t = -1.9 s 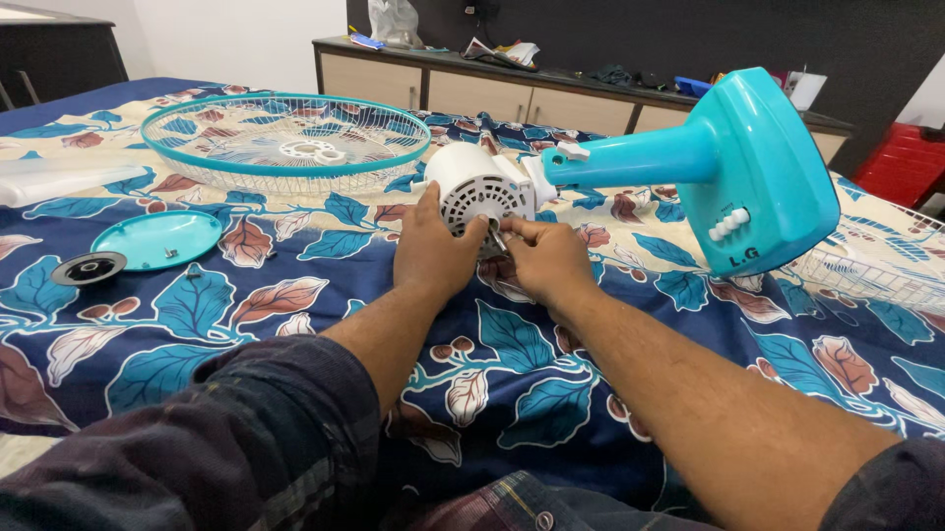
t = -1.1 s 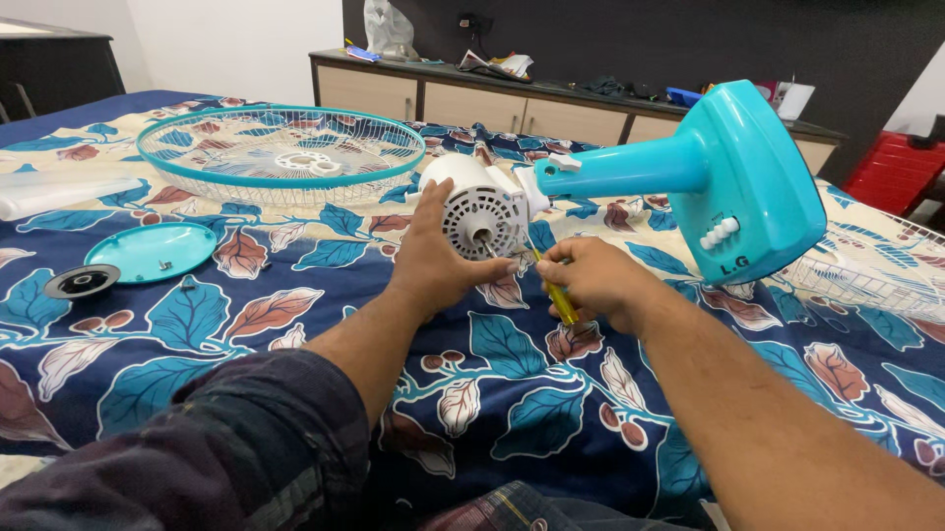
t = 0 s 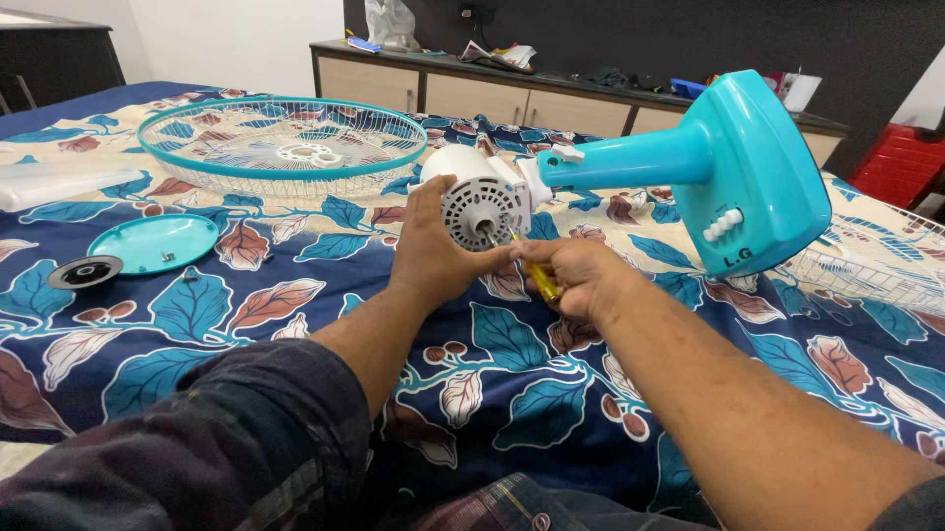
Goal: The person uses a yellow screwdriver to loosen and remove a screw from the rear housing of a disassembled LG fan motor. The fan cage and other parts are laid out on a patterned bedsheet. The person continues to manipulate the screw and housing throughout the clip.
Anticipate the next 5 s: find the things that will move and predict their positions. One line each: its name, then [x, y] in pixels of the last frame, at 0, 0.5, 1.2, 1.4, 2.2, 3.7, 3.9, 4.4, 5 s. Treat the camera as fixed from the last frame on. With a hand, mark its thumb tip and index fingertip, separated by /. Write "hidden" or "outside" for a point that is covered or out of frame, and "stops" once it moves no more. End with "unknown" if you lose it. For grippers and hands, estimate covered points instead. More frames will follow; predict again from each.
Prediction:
yellow screwdriver: [537, 274] [532, 274] [532, 273] [532, 272] [532, 273] [518, 265] [525, 262] [520, 259] [520, 267]
left hand: [513, 257]/[450, 180] [534, 309]/[477, 174] [542, 319]/[490, 179] [544, 315]/[489, 179] [540, 313]/[487, 180] [538, 300]/[466, 171] [539, 304]/[463, 171] [538, 305]/[473, 173] [536, 314]/[479, 175]
right hand: [520, 244]/[514, 253] [510, 238]/[498, 245] [508, 234]/[496, 242] [509, 234]/[499, 241] [509, 238]/[498, 242] [507, 240]/[495, 250] [509, 260]/[506, 258] [504, 258]/[501, 259] [526, 259]/[519, 253]

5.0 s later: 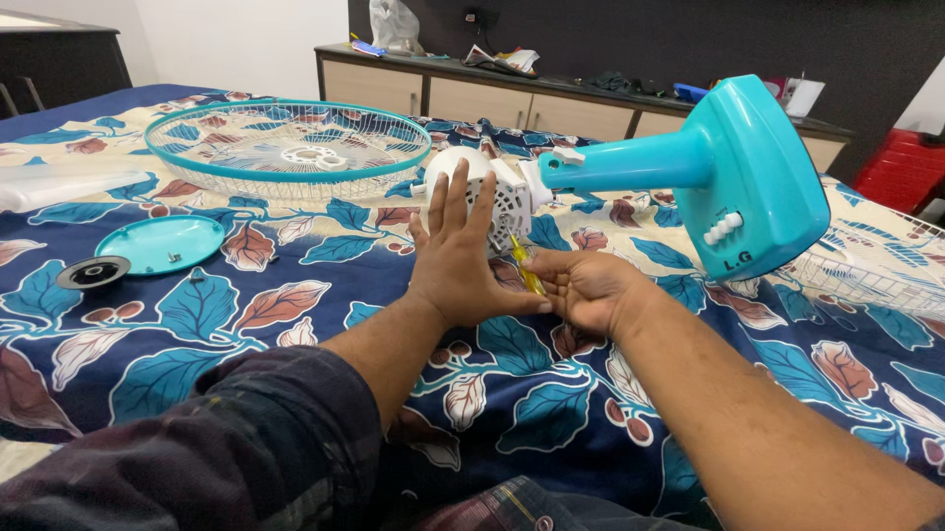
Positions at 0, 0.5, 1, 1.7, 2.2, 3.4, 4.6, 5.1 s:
yellow screwdriver: [526, 267] [526, 265] [528, 267] [533, 262] [527, 265] [537, 273] hidden [568, 283]
left hand: [542, 313]/[487, 175] [539, 302]/[484, 173] [544, 297]/[476, 171] [545, 297]/[479, 172] [545, 295]/[478, 173] [537, 270]/[470, 169] [458, 231]/[437, 206] [460, 229]/[439, 204]
right hand: [532, 260]/[525, 254] [535, 250]/[512, 260] [514, 243]/[503, 245] [533, 245]/[517, 256] [527, 247]/[509, 255] [532, 274]/[533, 268] [502, 228]/[512, 223] [508, 226]/[520, 221]

